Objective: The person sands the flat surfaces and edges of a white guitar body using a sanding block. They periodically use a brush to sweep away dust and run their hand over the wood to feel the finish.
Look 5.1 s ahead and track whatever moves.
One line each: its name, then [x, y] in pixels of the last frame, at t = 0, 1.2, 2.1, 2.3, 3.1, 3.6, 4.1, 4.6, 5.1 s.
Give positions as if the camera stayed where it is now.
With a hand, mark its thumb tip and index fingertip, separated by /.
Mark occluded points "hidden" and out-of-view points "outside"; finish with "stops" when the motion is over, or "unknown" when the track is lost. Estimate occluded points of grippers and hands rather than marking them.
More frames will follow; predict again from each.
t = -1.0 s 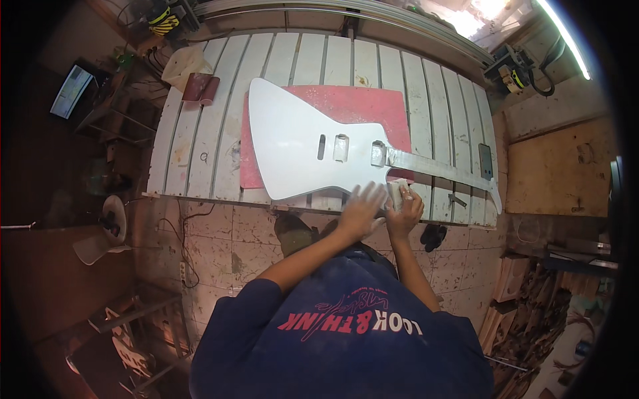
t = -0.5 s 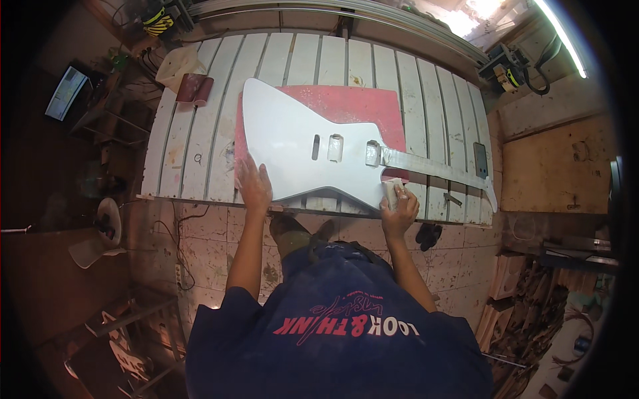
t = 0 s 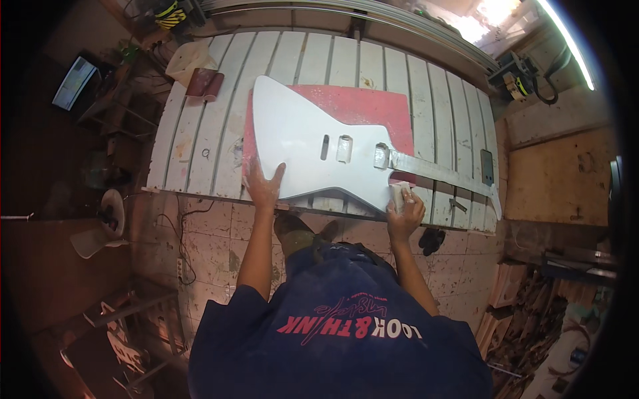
pale sanding block: [399, 195] [400, 194] [397, 196] [396, 196] [314, 186] [300, 156] [305, 113] [289, 150] [291, 167]
left hand: [281, 165]/[253, 156] [266, 167]/[257, 157] [275, 172]/[252, 156] [274, 172]/[251, 157] [264, 147]/[247, 142] [264, 151]/[253, 143] [265, 154]/[254, 143] [263, 155]/[258, 147] [261, 156]/[257, 151]
right hand: [391, 203]/[403, 190] [393, 203]/[404, 191] [389, 203]/[401, 191] [389, 204]/[400, 191] [321, 198]/[316, 184] [307, 162]/[301, 150] [307, 129]/[302, 118] [297, 160]/[289, 147] [300, 169]/[292, 155]

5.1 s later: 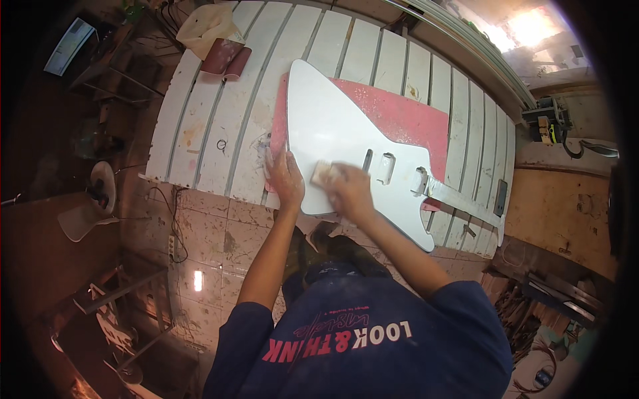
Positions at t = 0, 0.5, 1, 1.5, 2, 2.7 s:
pale sanding block: [324, 175] [352, 120] [332, 136] [322, 164] [321, 115] [388, 160]
left hand: [289, 154]/[284, 146] [293, 154]/[285, 144] [294, 154]/[287, 146] [293, 156]/[289, 146] [295, 156]/[292, 148] [313, 149]/[295, 127]
right hand: [333, 177]/[328, 162] [353, 141]/[350, 125] [336, 155]/[332, 139] [331, 170]/[324, 152] [328, 142]/[322, 122] [396, 158]/[394, 142]

